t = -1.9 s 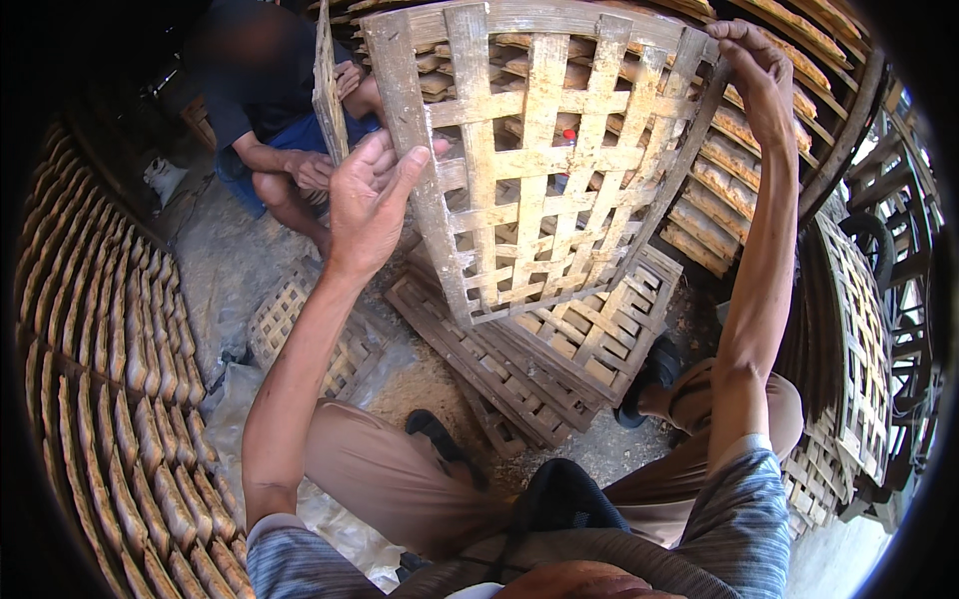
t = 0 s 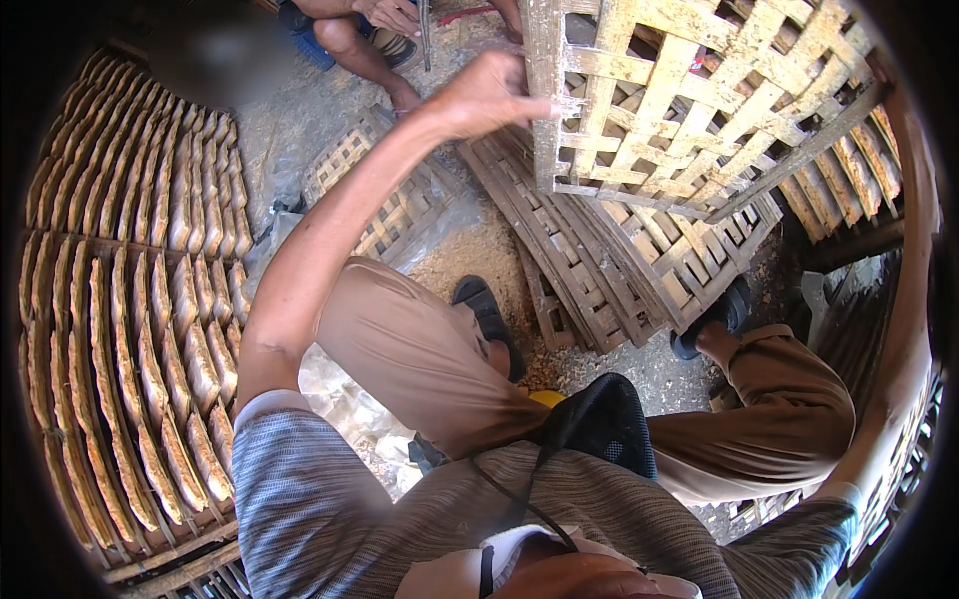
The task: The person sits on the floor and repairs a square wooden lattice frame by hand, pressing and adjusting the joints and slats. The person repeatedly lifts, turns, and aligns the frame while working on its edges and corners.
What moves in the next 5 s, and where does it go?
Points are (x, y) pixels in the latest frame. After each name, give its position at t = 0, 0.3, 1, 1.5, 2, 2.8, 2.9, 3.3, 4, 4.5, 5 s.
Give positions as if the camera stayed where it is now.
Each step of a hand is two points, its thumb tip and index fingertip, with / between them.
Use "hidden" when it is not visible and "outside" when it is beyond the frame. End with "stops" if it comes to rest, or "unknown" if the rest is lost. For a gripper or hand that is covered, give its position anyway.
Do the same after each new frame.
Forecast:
square woven bamboo lattice frame: (682, 82) (682, 93) (675, 127) (675, 132) (675, 126) (658, 134) (666, 132) (652, 131) (649, 147) (637, 149) (637, 143)
left hand: (555, 107)/(551, 91) (558, 117)/(553, 104) (577, 99)/(566, 87) (578, 81)/(584, 61) (574, 93)/(579, 84) (577, 85)/(585, 76) (577, 86)/(586, 74) (572, 81)/(580, 68) (566, 77)/(567, 59) (568, 80)/(569, 65) (549, 31)/(560, 34)

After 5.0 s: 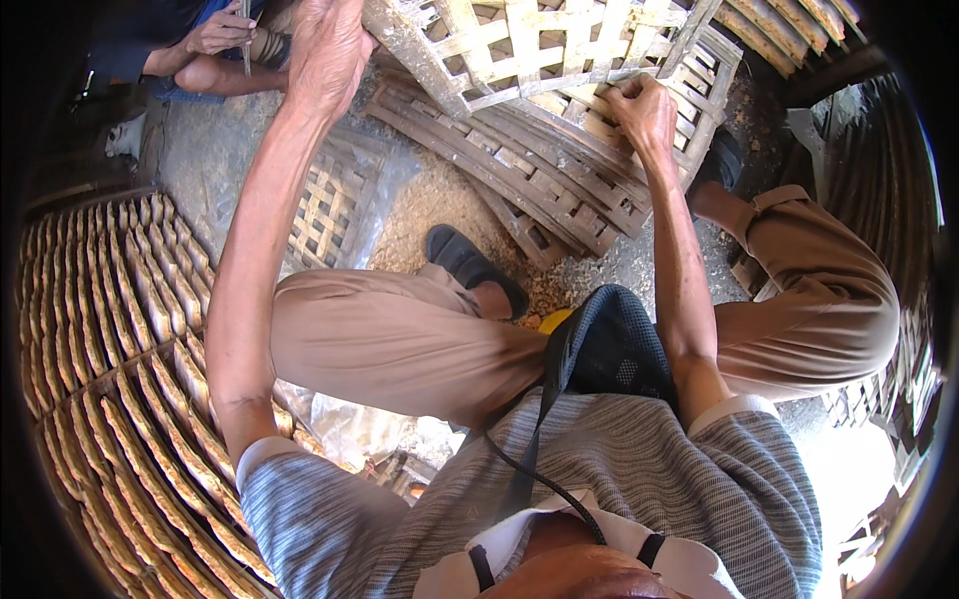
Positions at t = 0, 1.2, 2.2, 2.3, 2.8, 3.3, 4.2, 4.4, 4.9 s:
square woven bamboo lattice frame: (539, 22) (526, 17) (548, 78) (553, 83) (561, 107) (553, 130) (556, 126) (545, 125) (552, 113)
left hand: outside (365, 22)/(373, 13) (463, 81)/(457, 86) (467, 90)/(462, 91) (527, 216)/(537, 167) (570, 240)/(577, 206) (576, 234)/(592, 220) (569, 232)/(592, 207) (584, 228)/(605, 216)
right hand: (611, 90)/(622, 91) (698, 67)/(679, 104) (671, 91)/(673, 126) (675, 92)/(675, 128) (673, 82)/(668, 121) (671, 82)/(665, 114) (674, 85)/(664, 102) (662, 83)/(655, 92) (665, 82)/(658, 121)

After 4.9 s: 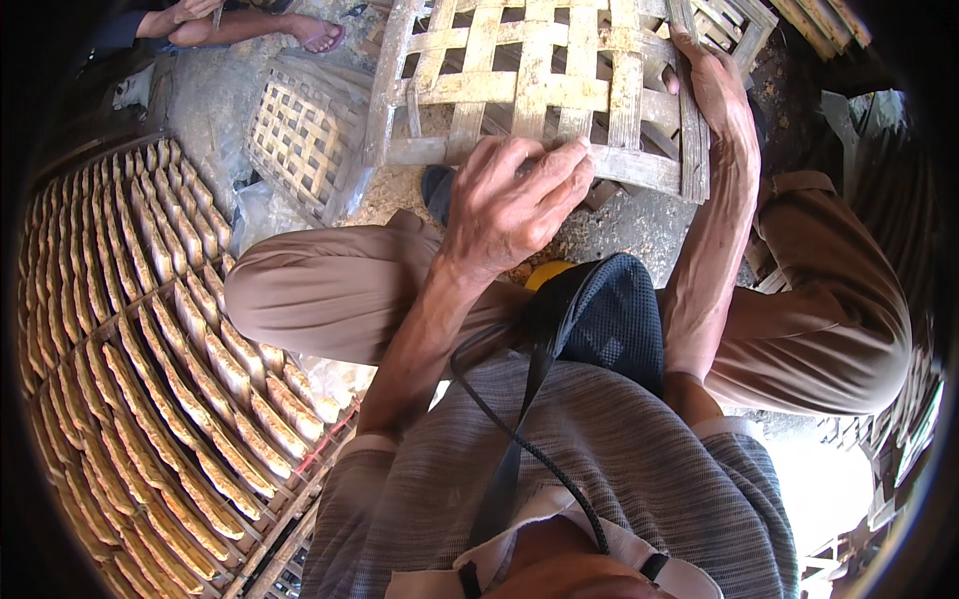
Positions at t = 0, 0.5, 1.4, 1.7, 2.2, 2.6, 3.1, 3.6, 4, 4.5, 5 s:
square woven bamboo lattice frame: (539, 52) (532, 57) (535, 54) (538, 54) (540, 53) (540, 33) (535, 17) (530, 23) (529, 32) (530, 29) (534, 22)
left hand: (565, 178)/(588, 166) (571, 178)/(573, 184) (582, 184)/(589, 182) (556, 172)/(565, 173) (574, 171)/(579, 173) (563, 163)/(569, 166) (574, 161)/(580, 157) (540, 159)/(547, 153) (549, 170)/(552, 165) stops
right hand: (677, 31)/(667, 72) (675, 31)/(665, 74) (673, 32)/(666, 78) (674, 34)/(663, 68) (669, 28)/(664, 70) (669, 33)/(665, 80) (668, 31)/(663, 81) (648, 46)/(676, 63) (600, 69)/(614, 53) (600, 66)/(615, 63) (711, 50)/(724, 65)

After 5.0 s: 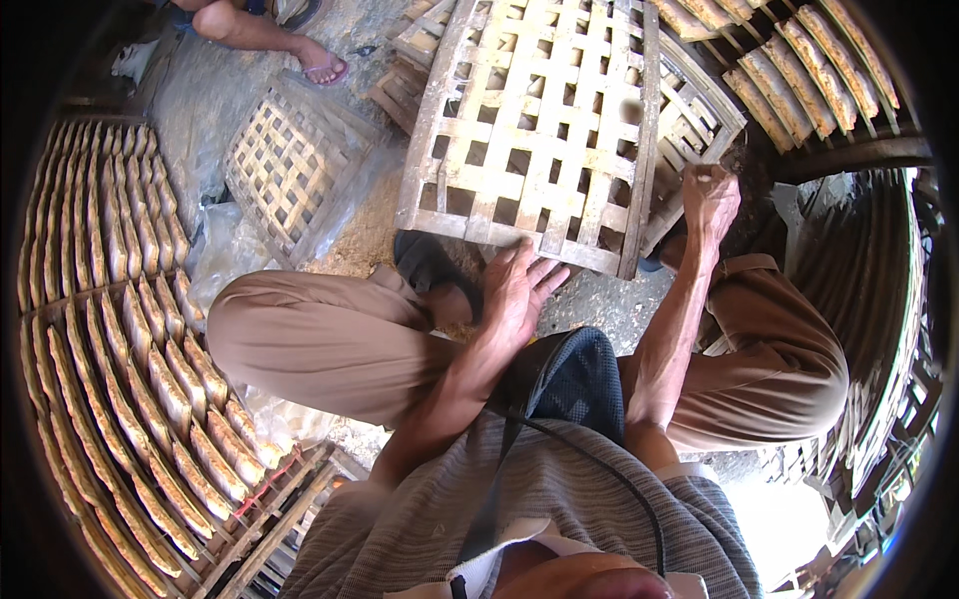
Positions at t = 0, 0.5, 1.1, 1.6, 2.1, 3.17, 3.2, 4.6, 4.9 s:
square woven bamboo lattice frame: (542, 108) (514, 85) outside outside outside outside outside outside outside
left hand: (531, 244)/(532, 243) (501, 216)/(465, 180) (205, 40)/(214, 5) unknown
right hand: (685, 151)/(693, 163) (635, 117)/(625, 129) (516, 187)/(496, 187) outside unknown

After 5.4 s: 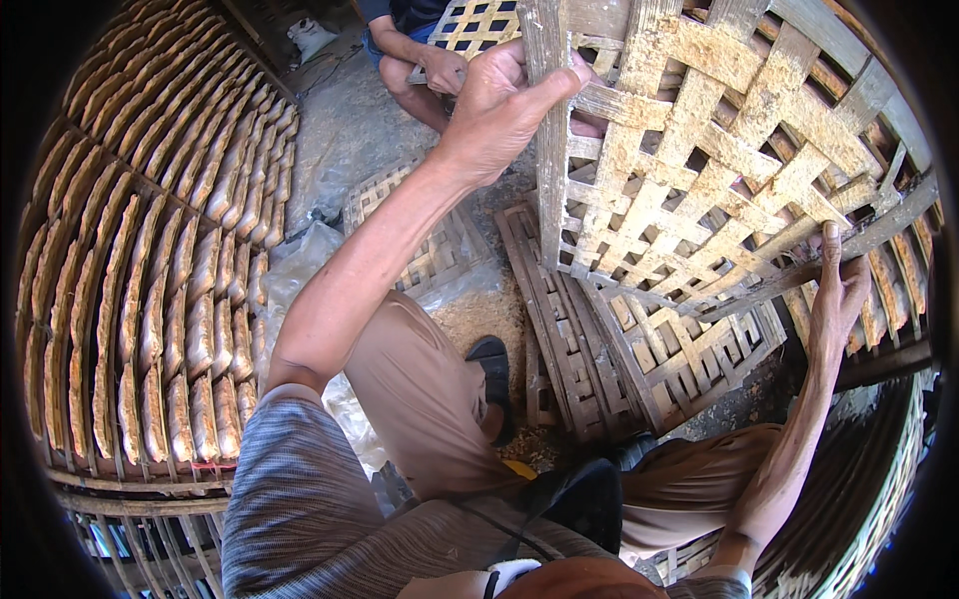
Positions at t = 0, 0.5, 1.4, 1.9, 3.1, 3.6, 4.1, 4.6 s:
left hand: (585, 72)/(594, 63) (597, 64)/(605, 54) (597, 71)/(593, 62) (563, 76)/(583, 48) (578, 106)/(578, 77) (580, 120)/(585, 88) (586, 146)/(585, 113) (586, 125)/(586, 109)

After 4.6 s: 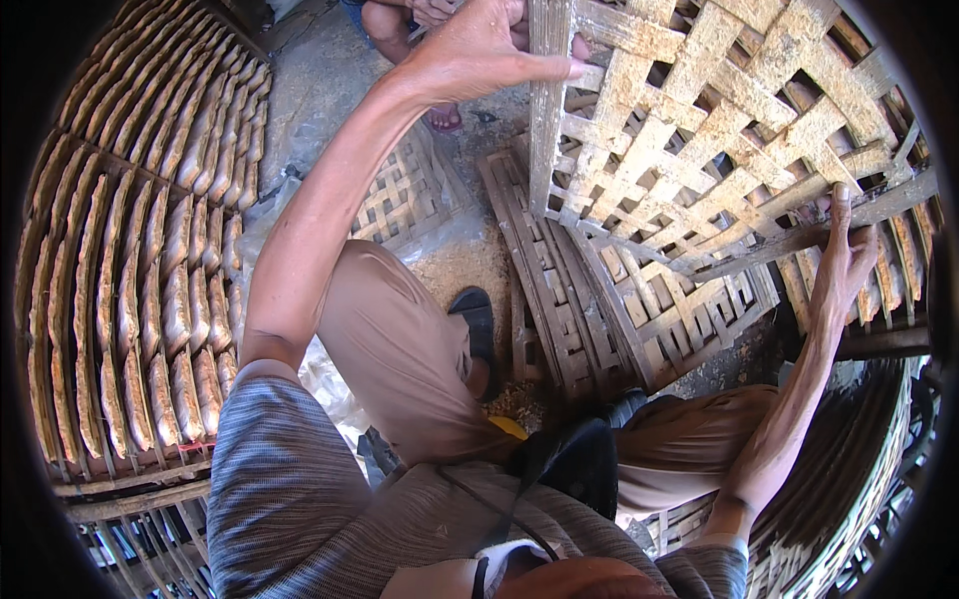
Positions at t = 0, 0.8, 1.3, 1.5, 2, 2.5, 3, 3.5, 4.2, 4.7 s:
square woven bamboo lattice frame: (704, 112) (703, 130) (707, 137) (709, 139) (709, 137) (708, 133) (717, 130) stops
left hand: (583, 60)/(583, 45) (612, 149)/(576, 96) (609, 144)/(568, 87) (610, 141)/(589, 102) (607, 141)/(593, 109) (608, 32)/(608, 48) (596, 51)/(582, 93) (606, 63)/(602, 83) (612, 71)/(610, 88) (615, 68)/(620, 78)
right hand: (840, 187)/(829, 198) (834, 173)/(834, 187) (830, 168)/(837, 175) (831, 168)/(832, 177) (822, 166)/(835, 170) (786, 191)/(818, 174) (659, 171)/(694, 189) (666, 173)/(694, 188) (682, 179)/(695, 193) (669, 172)/(682, 178)

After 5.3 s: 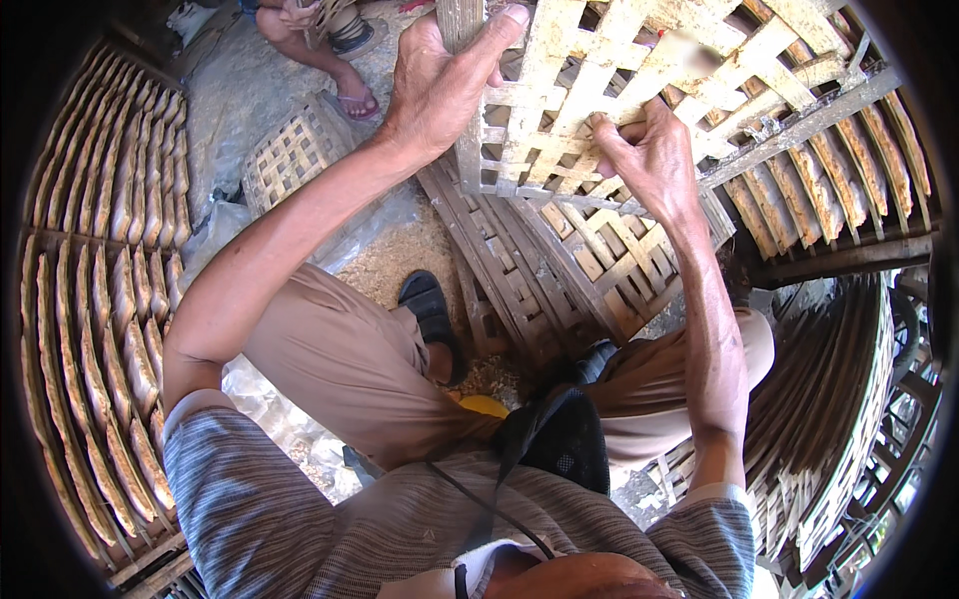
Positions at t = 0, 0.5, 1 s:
square woven bamboo lattice frame: (650, 72) (640, 79) (626, 82)
left hand: (519, 14)/(515, 51) (504, 15)/(495, 56) (481, 126)/(468, 106)

